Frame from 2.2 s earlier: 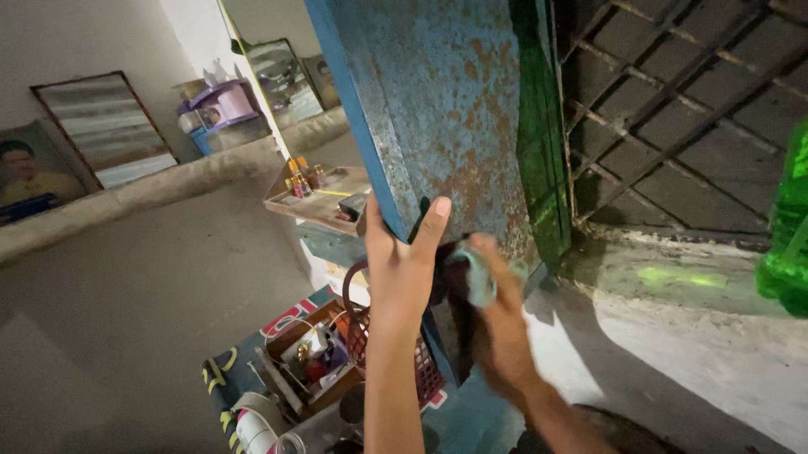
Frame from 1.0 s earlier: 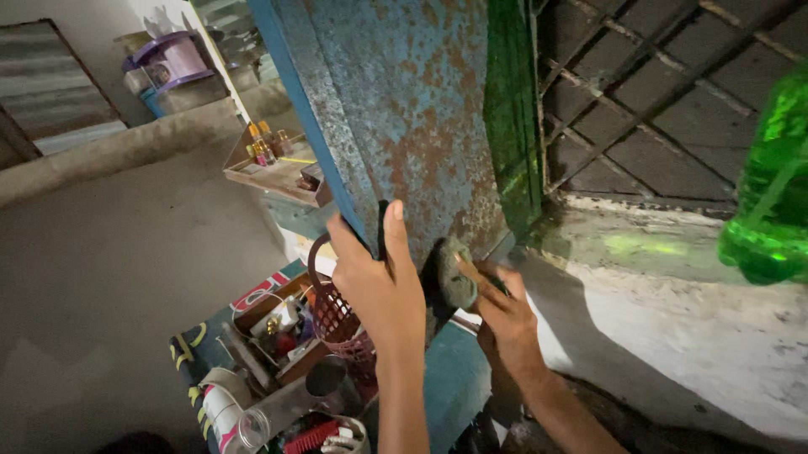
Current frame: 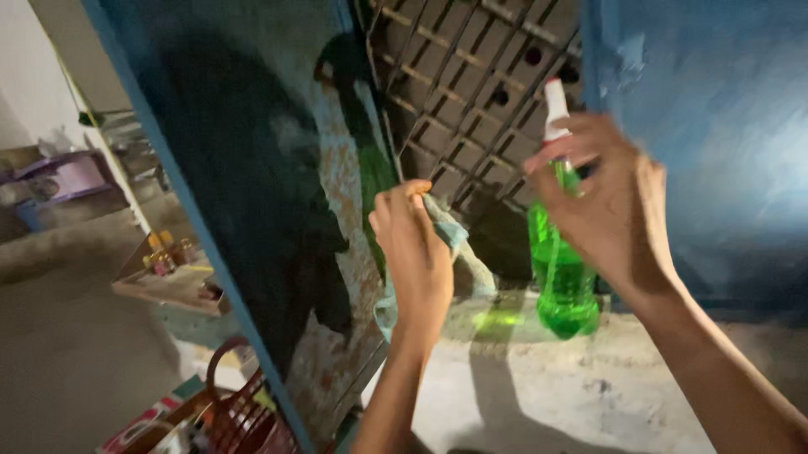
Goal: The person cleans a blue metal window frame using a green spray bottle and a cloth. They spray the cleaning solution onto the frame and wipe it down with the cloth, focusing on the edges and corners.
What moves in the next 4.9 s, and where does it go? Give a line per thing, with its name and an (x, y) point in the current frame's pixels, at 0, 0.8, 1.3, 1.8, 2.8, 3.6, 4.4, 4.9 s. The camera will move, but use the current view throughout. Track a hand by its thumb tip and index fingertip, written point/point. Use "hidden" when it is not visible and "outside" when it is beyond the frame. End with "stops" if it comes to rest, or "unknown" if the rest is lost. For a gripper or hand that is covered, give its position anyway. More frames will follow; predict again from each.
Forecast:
green spray bottle: (562, 233) (566, 237) (501, 403) outside outside (505, 442) (506, 396) (601, 228)
pale green cloth: (444, 237) (441, 255) (357, 356) (318, 403) (272, 443) (356, 373) (412, 353) (487, 203)
left hand: (419, 204)/(428, 189) (415, 236)/(433, 199) (332, 337)/(339, 312) (291, 424)/(266, 420) (243, 449)/(214, 428) (357, 372)/(365, 345) (398, 356)/(407, 329) (480, 219)/(495, 187)
right hand: (531, 171)/(554, 146) (545, 128)/(555, 88) (426, 340)/(439, 312) (418, 406)/(433, 379) (398, 412)/(404, 377) (466, 337)/(481, 325) (470, 300)/(482, 270) (567, 116)/(569, 90)

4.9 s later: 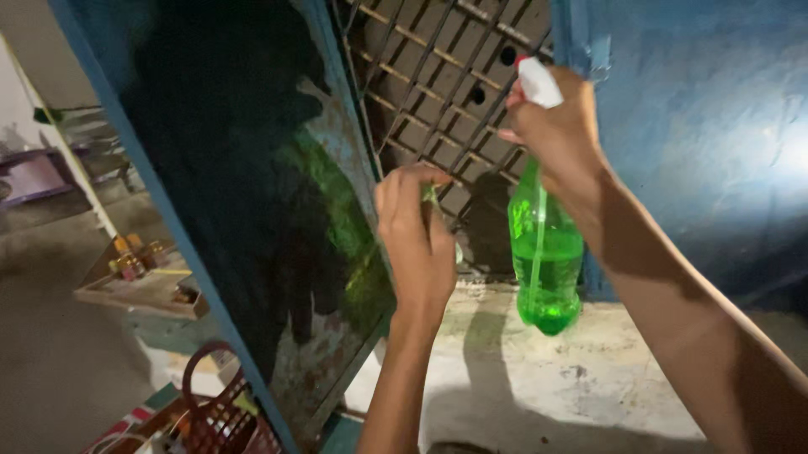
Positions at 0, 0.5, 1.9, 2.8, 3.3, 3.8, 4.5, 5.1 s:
green spray bottle: (544, 221) (544, 217) (422, 287) stops
pale green cloth: (432, 199) (445, 194) (330, 363) (339, 374) (293, 409) (272, 411) (249, 394) (357, 347)
rusty blue metal window shutter: (259, 202) (259, 202) (255, 257) (253, 268) (259, 264) (261, 271) (260, 258) (249, 247)
left hand: (426, 215)/(438, 183) (444, 205)/(443, 161) (233, 373)/(228, 359) (230, 388)/(236, 373) (228, 388)/(230, 372) (225, 389)/(239, 381) (207, 408)/(239, 376) (213, 363)/(156, 355)
right hand: (515, 111)/(516, 86) (495, 128)/(544, 58) (330, 397)/(332, 368) (352, 395)/(344, 372) (312, 408)/(305, 389) (287, 394)/(280, 375) (270, 390)/(257, 369) (368, 318)/(378, 312)

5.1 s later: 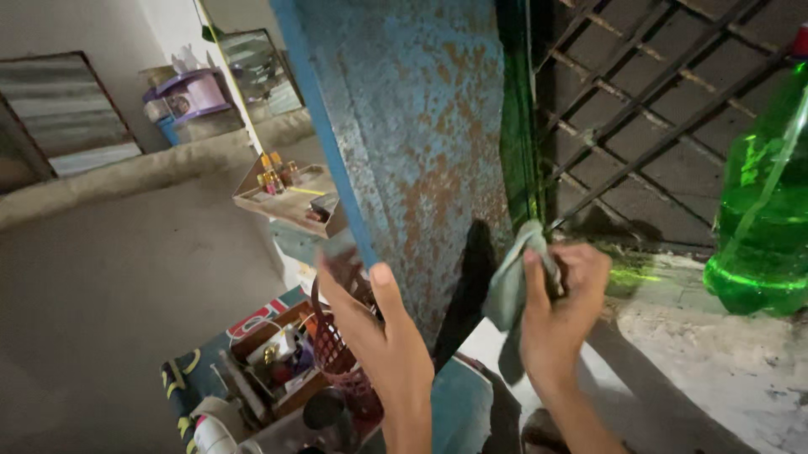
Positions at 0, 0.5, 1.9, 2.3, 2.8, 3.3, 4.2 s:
pale green cloth: (514, 284) (498, 255) (466, 282) (418, 298) (397, 299) (390, 300) (384, 267)
rusty blue metal window shutter: (417, 151) (413, 134) (399, 134) (411, 131) (420, 136) (411, 133) (408, 123)
left hand: (381, 268)/(325, 252) (410, 244)/(341, 211) (307, 267)/(298, 226) (301, 262)/(300, 225) (307, 267)/(318, 222) (336, 262)/(328, 222) (321, 268)/(326, 222)
right hand: (530, 253)/(545, 248) (517, 276)/(502, 242) (489, 251)/(483, 217) (453, 308)/(434, 279) (408, 290)/(404, 258) (404, 293)/(398, 260) (410, 248)/(401, 215)

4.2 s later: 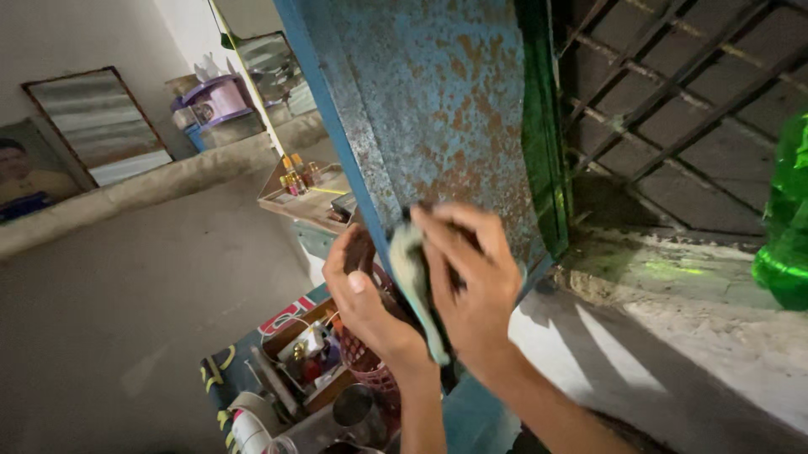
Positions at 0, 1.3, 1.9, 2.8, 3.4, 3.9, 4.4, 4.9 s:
pale green cloth: (410, 271) (540, 323) (556, 186) (562, 229) (561, 199) (567, 226) (546, 264) (586, 169)
rusty blue metal window shutter: (429, 132) (475, 132) (466, 151) (477, 141) (462, 147) (466, 149) (471, 149) (452, 142)
left hand: (351, 274)/(354, 230) (516, 286)/(503, 287) (578, 233)/(570, 187) (581, 278)/(574, 239) (595, 246)/(574, 212) (580, 278)/(571, 239) (571, 293)/(553, 277) (589, 206)/(566, 168)
right hand: (434, 252)/(424, 220) (573, 304)/(553, 290) (617, 250)/(603, 232) (619, 250)/(606, 226) (617, 241)/(604, 218) (618, 241)/(606, 218) (623, 235)/(621, 219) (615, 235)/(609, 211)

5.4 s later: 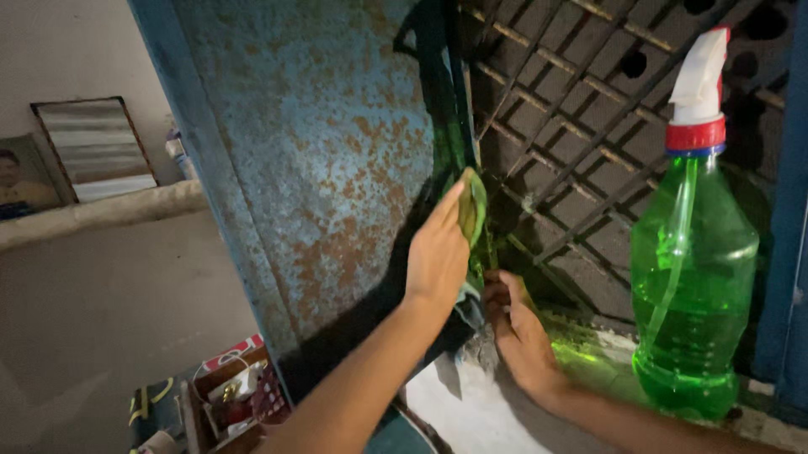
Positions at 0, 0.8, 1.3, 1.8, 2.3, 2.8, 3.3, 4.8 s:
pale green cloth: (471, 217) (439, 243) (419, 222) (357, 229) (434, 185) (406, 185) (406, 177) (387, 192)
rusty blue metal window shutter: (322, 189) (309, 149) (282, 126) (284, 113) (281, 114) (273, 114) stops
left hand: (460, 240)/(463, 196) (438, 290)/(439, 241) (414, 233)/(403, 226) (370, 147)/(373, 114) (366, 152)/(363, 112) (377, 145)/(365, 113) (380, 142)/(369, 116) (372, 138)/(361, 110)
right hand: (493, 312)/(488, 280) (462, 269)/(463, 242) (419, 254)/(436, 220) (369, 240)/(378, 195) (424, 224)/(424, 185) (411, 239)/(420, 175) (402, 247)/(417, 177) (410, 264)/(404, 180)

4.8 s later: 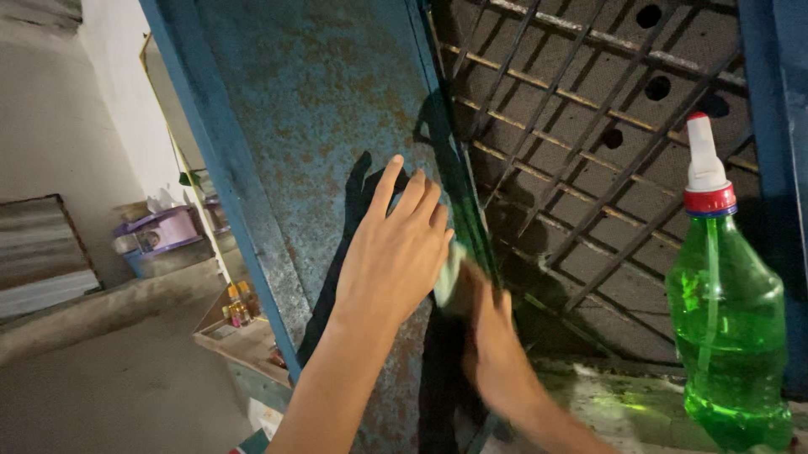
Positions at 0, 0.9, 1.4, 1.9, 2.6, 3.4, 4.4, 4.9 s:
pale green cloth: (448, 277) (461, 251) (450, 269) (466, 230) (469, 226) (449, 173) (460, 263) (468, 300)
rusty blue metal window shutter: (335, 221) (338, 222) (334, 223) (333, 216) (327, 218) (319, 216) (331, 214) (381, 227)
left hand: (449, 231)/(428, 204) (437, 234)/(434, 203) (431, 237)/(430, 207) (433, 228)/(433, 201) (430, 233)/(430, 202) (471, 224)/(463, 168) (461, 226)/(447, 188) (398, 364)/(346, 336)
right hand: (486, 349)/(468, 264) (471, 282)/(467, 264) (457, 292)/(454, 274) (475, 270)/(459, 233) (483, 257)/(474, 205) (438, 223)/(440, 189) (481, 311)/(462, 261) (490, 362)/(472, 309)

